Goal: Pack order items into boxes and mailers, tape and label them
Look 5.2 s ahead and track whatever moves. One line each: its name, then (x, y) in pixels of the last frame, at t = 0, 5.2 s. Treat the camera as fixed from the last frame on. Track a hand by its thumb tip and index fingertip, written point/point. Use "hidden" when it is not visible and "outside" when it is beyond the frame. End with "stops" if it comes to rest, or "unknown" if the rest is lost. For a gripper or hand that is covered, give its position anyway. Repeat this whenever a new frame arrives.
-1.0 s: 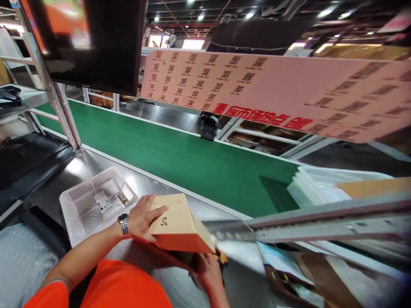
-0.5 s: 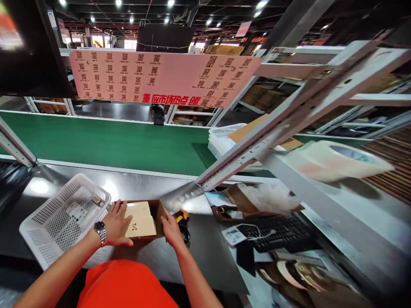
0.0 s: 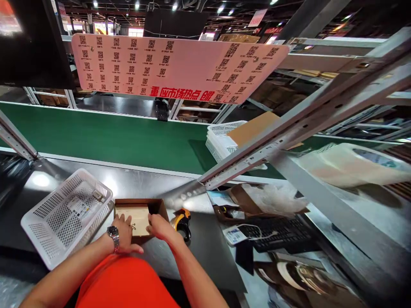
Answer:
left hand: (144, 251)/(136, 227) (124, 207)/(121, 206)
right hand: (150, 227)/(148, 223) (155, 219)/(155, 208)

